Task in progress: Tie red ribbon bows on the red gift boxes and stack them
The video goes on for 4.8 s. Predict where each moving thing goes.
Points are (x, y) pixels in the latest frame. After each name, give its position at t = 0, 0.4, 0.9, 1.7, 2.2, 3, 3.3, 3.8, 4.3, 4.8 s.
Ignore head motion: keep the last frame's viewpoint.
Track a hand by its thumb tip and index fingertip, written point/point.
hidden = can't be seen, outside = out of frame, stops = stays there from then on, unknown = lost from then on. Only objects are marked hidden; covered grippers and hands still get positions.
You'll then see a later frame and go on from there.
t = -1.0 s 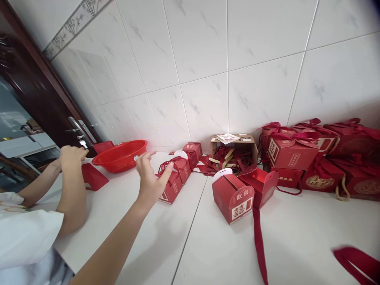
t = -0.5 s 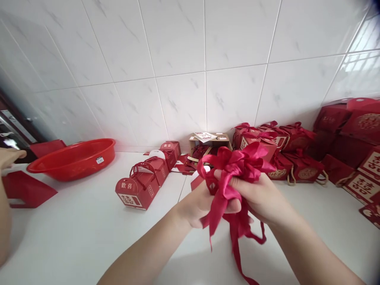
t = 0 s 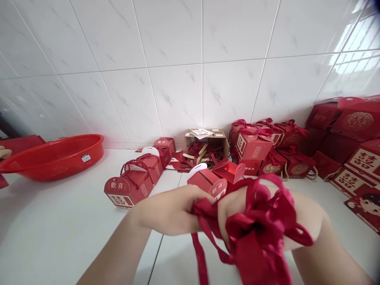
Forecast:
bunch of red ribbons: (258, 226) (229, 170) (187, 167) (175, 172) stops
single long red ribbon: (230, 240) (230, 240) (230, 240) (230, 240) (230, 240) (247, 243) (240, 235) (241, 241) stops
red gift box with rounded flaps: (208, 184) (208, 184) (208, 184) (208, 184) (208, 184) (212, 192) (214, 193) (213, 197) stops
left hand: (215, 226)/(214, 235) (201, 175)/(203, 178) (194, 164)/(194, 158) (167, 148)/(168, 159) (178, 150)/(178, 156) (207, 184)/(212, 180) (205, 184)/(213, 182) (210, 185)/(215, 182) stops
right hand: (249, 252)/(239, 243) (226, 173)/(229, 177) (208, 187)/(198, 175) outside outside (234, 182)/(240, 186) (223, 182)/(227, 184) (217, 183)/(219, 177) stops

